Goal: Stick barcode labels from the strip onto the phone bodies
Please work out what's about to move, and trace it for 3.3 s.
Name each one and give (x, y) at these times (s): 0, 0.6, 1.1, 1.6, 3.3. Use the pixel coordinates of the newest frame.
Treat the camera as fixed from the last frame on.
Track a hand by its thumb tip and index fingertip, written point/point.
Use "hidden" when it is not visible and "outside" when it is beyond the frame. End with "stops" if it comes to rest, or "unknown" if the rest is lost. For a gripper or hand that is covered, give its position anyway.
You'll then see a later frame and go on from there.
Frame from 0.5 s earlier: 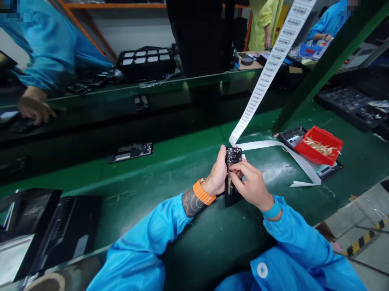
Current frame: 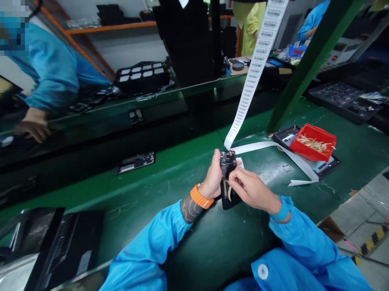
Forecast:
black phone body: (229, 179) (223, 142) (229, 177) (229, 179) (205, 167)
long white barcode label strip: (253, 77) (253, 77) (262, 49) (258, 67) (248, 107)
left hand: (215, 149)/(237, 162) (223, 117)/(241, 131) (218, 141)/(247, 153) (220, 146)/(247, 163) (192, 145)/(216, 148)
right hand: (233, 181)/(235, 189) (317, 138)/(320, 143) (249, 154)/(245, 148) (249, 157)/(244, 155) (206, 193)/(212, 195)

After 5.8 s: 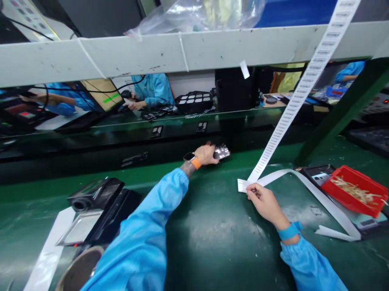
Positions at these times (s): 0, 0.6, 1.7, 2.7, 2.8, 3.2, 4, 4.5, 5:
black phone body: (219, 153) (255, 193) (247, 190) (248, 194) (248, 194) (243, 187) (235, 174) (246, 171) (248, 190)
long white barcode label strip: (301, 95) (301, 95) (301, 95) (301, 95) (301, 95) (301, 95) (301, 95) (301, 95) (287, 95)
left hand: (221, 164)/(219, 151) (255, 194)/(254, 176) (248, 172)/(257, 177) (241, 166)/(263, 181) (241, 166)/(262, 180) unknown
right hand: (247, 189)/(246, 190) (262, 179)/(256, 178) (257, 189)/(254, 188) (249, 191)/(244, 190) (249, 191)/(243, 189) (248, 192)/(246, 195) (338, 173)/(333, 175) (373, 184)/(377, 188) (265, 180)/(263, 174)

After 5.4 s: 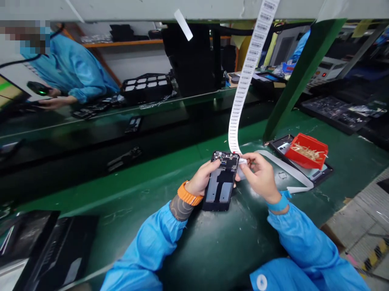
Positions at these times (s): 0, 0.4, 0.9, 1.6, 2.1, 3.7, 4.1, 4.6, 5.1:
black phone body: (221, 181) (220, 182) (207, 178) (207, 167) (203, 170) (171, 102) (169, 113) stops
black phone body: (125, 158) (125, 158) (125, 158) (125, 158) (125, 158) (125, 158) (157, 141) (240, 154) (243, 172)
long white barcode label strip: (245, 79) (240, 90) (253, 79) stops
left hand: (219, 160)/(237, 162) (218, 153)/(240, 166) (205, 149)/(217, 155) (205, 147)/(219, 144) (196, 146)/(216, 141) (182, 99)/(185, 101) (167, 153)/(161, 140) (232, 168)/(221, 143) (238, 180)/(232, 151)
right hand: (242, 164)/(240, 158) (246, 161)/(243, 161) (250, 158)/(252, 159) (214, 190)/(219, 192) (217, 188)/(224, 185) (241, 163)/(234, 163) (238, 170)/(234, 169) (235, 171)/(237, 153) (242, 160)/(240, 156)

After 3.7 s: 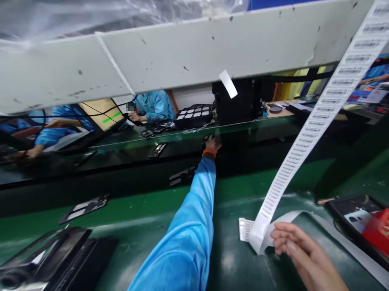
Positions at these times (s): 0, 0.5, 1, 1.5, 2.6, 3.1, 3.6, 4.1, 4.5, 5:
black phone body: (208, 140) (150, 187) stops
black phone body: (182, 175) (193, 173) (264, 225) (280, 257) (261, 262) (254, 242) (269, 269) (272, 282) (236, 228) (251, 238)
left hand: (220, 131)/(223, 131) (196, 182)/(195, 167) (270, 238)/(257, 192) (281, 267)/(272, 207) (280, 242)/(276, 231) (239, 192)/(266, 220) (259, 211)/(283, 245) (273, 222)/(287, 257) (229, 185)/(257, 204) (253, 191)/(286, 229)
right hand: (287, 236)/(274, 227) (283, 254)/(274, 241) (276, 251)/(280, 216) (288, 231)/(283, 218) (277, 251)/(275, 254) (286, 269)/(287, 281) (271, 263)/(259, 259) (271, 261)/(268, 271) outside outside

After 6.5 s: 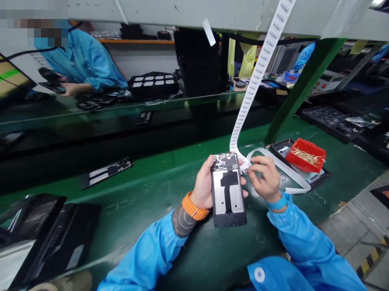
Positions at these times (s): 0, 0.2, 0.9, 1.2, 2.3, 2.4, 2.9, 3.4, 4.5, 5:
black phone body: (228, 190) (222, 177) (219, 170) (208, 169) (215, 164) (217, 162) (216, 166) (216, 168) (217, 172) (224, 180)
long white barcode label strip: (257, 79) (253, 104) stops
left hand: (215, 155)/(243, 163) (210, 152)/(223, 157) (214, 160)/(212, 159) (209, 157)/(221, 151) (205, 154)/(206, 156) (209, 153)/(209, 154) (197, 150)/(222, 147) (201, 149)/(225, 151) (206, 151)/(226, 153) (218, 159)/(235, 164)
right hand: (250, 170)/(248, 172) (255, 160)/(257, 162) (247, 170)/(248, 171) (220, 185)/(225, 188) (220, 184)/(222, 175) (222, 180)/(223, 176) (220, 186)/(217, 176) (218, 187)/(217, 179) (219, 190)/(218, 187) (228, 178)/(233, 166)

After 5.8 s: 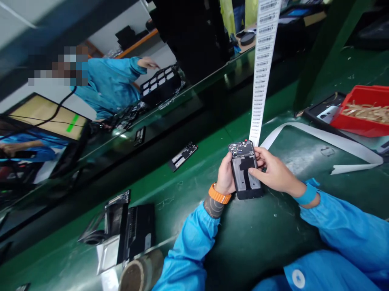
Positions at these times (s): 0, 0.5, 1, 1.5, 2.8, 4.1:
black phone body: (246, 170) (246, 171) (238, 168) (234, 160) (226, 179) (229, 183)
long white barcode label strip: (261, 73) (261, 73) (261, 73) (270, 56) (277, 39) (266, 48)
small white sticker sheet: hidden hidden hidden (251, 157) (248, 163) (254, 175)
left hand: (232, 150)/(251, 150) (232, 151)/(251, 149) (221, 147)/(245, 144) (222, 139)/(244, 136) (214, 163)/(238, 161) (218, 157)/(243, 162)
right hand: (251, 169)/(247, 151) (251, 169)/(248, 152) (258, 156)/(258, 148) (259, 139)/(260, 138) (244, 154)/(244, 152) (249, 156)/(247, 160)

